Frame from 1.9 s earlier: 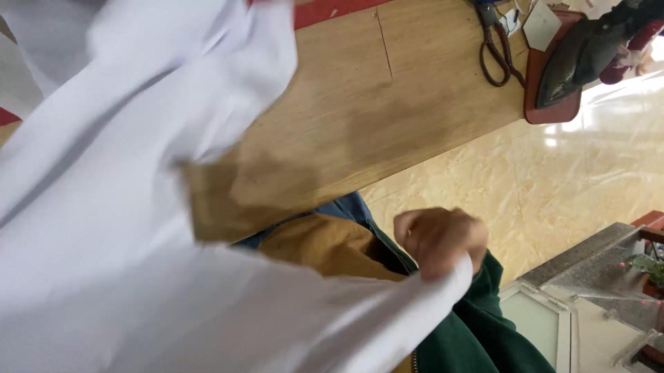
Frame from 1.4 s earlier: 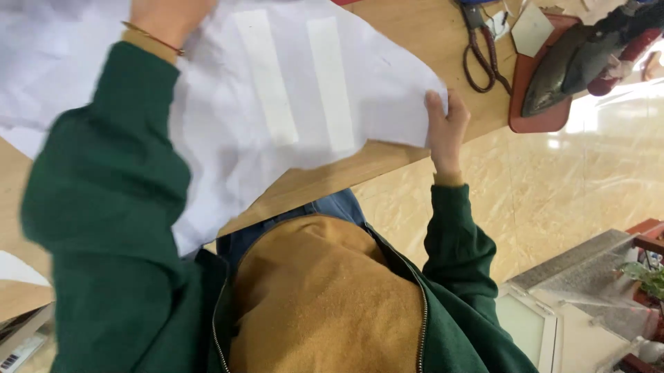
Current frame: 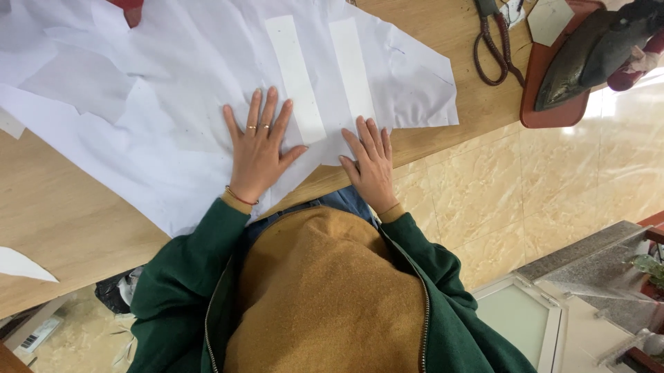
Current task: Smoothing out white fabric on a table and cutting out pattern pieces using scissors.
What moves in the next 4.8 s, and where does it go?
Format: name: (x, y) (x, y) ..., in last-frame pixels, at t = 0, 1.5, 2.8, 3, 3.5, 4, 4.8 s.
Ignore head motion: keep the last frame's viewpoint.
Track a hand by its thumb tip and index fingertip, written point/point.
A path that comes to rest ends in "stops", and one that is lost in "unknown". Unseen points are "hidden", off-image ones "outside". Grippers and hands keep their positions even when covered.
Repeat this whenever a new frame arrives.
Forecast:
large white fabric: (207, 93) (255, 116) (255, 114) (256, 112) (251, 101) stops
left hand: (309, 145)/(292, 100) (291, 50)/(285, 43) (302, 99)/(309, 78) (302, 98)/(304, 78) (298, 102)/(301, 56) (313, 113)/(309, 59) (314, 145)/(305, 87)
right hand: (338, 156)/(342, 130) (320, 146)/(334, 143) (325, 141)/(330, 143) (324, 141)/(329, 143) (325, 140)/(334, 130) (329, 140)/(343, 117) (496, 65)/(510, 27)

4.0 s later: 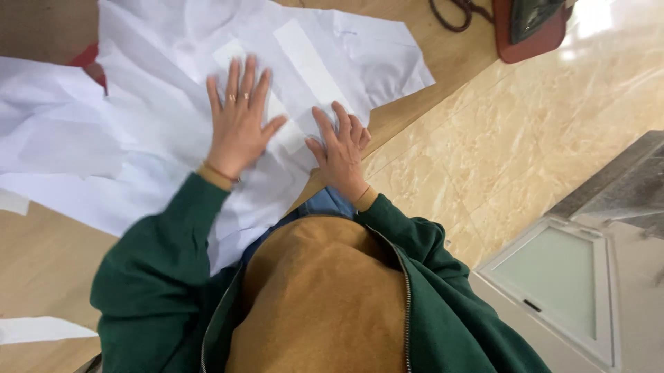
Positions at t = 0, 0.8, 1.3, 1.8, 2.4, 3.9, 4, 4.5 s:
large scissors with dark red handles: hidden outside (464, 92) (425, 190) (398, 169) (378, 137) (377, 136) (360, 113)
left hand: (287, 115)/(266, 63) (298, 146)/(271, 91) (343, 168)/(338, 150) (336, 159)/(334, 152) (333, 155)/(334, 153) stops
right hand: (309, 137)/(317, 110) (457, 11)/outside (464, 149)/(462, 135) (456, 203)/(411, 206) (417, 189)/(392, 173) (382, 157)/(376, 158) (380, 155)/(376, 156) (370, 135)/(366, 149)

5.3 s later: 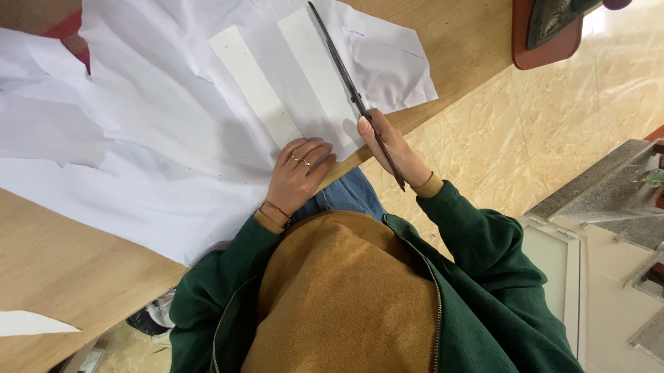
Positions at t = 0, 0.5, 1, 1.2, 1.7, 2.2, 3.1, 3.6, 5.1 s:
large white fabric: (197, 114) (197, 114) (197, 121) (197, 120) (197, 118) (193, 117) (169, 106) (173, 112) (173, 112)
large scissors with dark red handles: (358, 102) (358, 109) (361, 116) (359, 115) (355, 113) (351, 99) (375, 145) (408, 206) (351, 165)
left hand: (336, 158)/(333, 159) (332, 158)/(331, 157) (312, 160)/(310, 164) (309, 161)/(305, 164) (308, 163)/(306, 168) (310, 161)/(307, 166) (309, 30)/(303, 19) (336, 140)/(331, 114) (325, 163)/(323, 164)
right hand: (359, 116)/(360, 128) (361, 128)/(360, 139) (369, 133)/(358, 145) (366, 133)/(353, 141) (356, 124)/(351, 138) (353, 113)/(354, 131) (372, 170)/(382, 158) (426, 224)/(396, 221) (357, 185)/(351, 187)

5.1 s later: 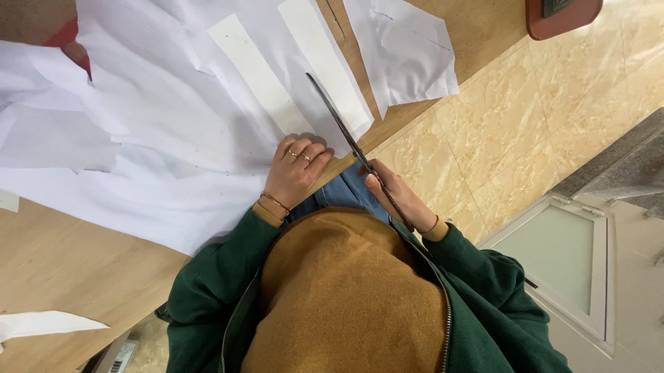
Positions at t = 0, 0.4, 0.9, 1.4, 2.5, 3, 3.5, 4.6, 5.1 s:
large scissors with dark red handles: (358, 153) (346, 129) (332, 105) (326, 95) (377, 110) (367, 100) (362, 128) (342, 124) (364, 117)
rectangular white fabric strip: hidden hidden hidden (317, 76) (317, 76) (276, 140) (272, 162) stops
left hand: (331, 153)/(329, 155) (329, 152)/(324, 157) (324, 149)/(321, 157) (322, 148)/(324, 151) (284, 165)/(273, 139) (319, 191)/(289, 177) (305, 170)/(269, 148) (305, 170)/(270, 150) (276, 176)/(243, 164)
right hand: (364, 174)/(359, 176) (348, 148)/(347, 149) (336, 131)/(343, 141) (328, 115)/(338, 130) (400, 116)/(377, 130) (387, 93)/(392, 123) (382, 127)/(364, 135) (359, 126)/(360, 139) (387, 118)/(373, 139)

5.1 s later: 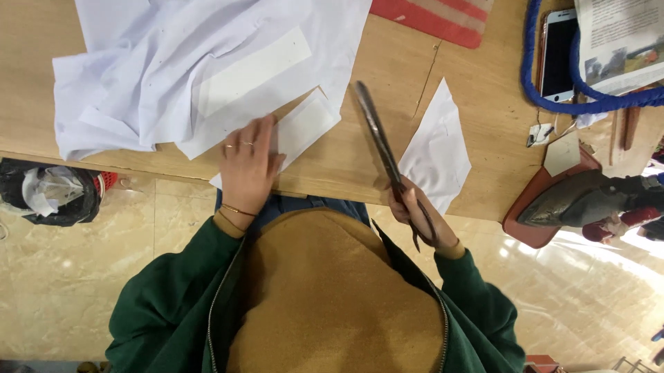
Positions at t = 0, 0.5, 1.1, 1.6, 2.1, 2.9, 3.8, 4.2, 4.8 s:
large white fabric: (207, 67) (207, 67) (207, 67) (227, 86) (226, 78) (223, 72) (223, 65) (221, 62) (209, 56)
large scissors with dark red handles: (392, 171) (441, 199) (436, 208) (391, 182) (391, 132) (320, 231) (438, 110) (433, 95) (419, 98)
rectangular white fabric strip: (285, 138) (362, 172) (468, 28) (419, 13) stops
left hand: (283, 152)/(273, 119) (380, 172)/(392, 151) (446, 41)/outside (376, 135)/(389, 97) (263, 116)/(257, 61) (255, 159)/(228, 123) (256, 132)/(247, 116) (248, 124)/(242, 125) (237, 115)/(228, 126)
right hand: (410, 184)/(380, 192) (454, 223)/(415, 214) (442, 236)/(408, 222) (400, 209)/(377, 202) (400, 147)/(387, 159) (342, 249)/(320, 237) (416, 141)/(450, 120) (424, 136)/(451, 104) (336, 74)/(336, 51)

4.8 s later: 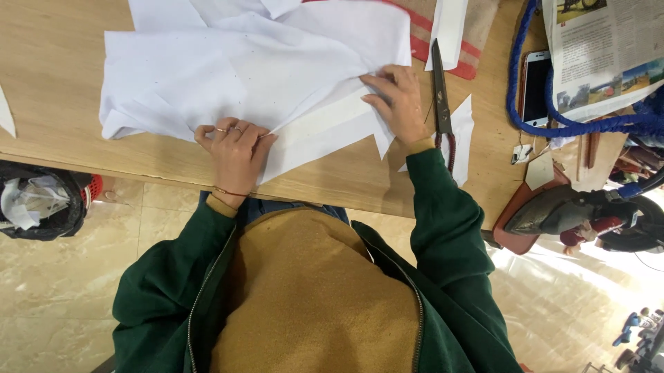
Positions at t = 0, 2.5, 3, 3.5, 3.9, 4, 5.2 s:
large white fabric: (259, 78) (283, 93) (267, 88) (280, 85) (280, 85) (280, 85) (282, 78)
right hand: (363, 96)/(363, 77) (350, 136)/(361, 113) (322, 98)/(320, 79) (302, 149)/(301, 118) (344, 130)/(352, 100) (326, 134)/(333, 100) (346, 93)/(351, 89)

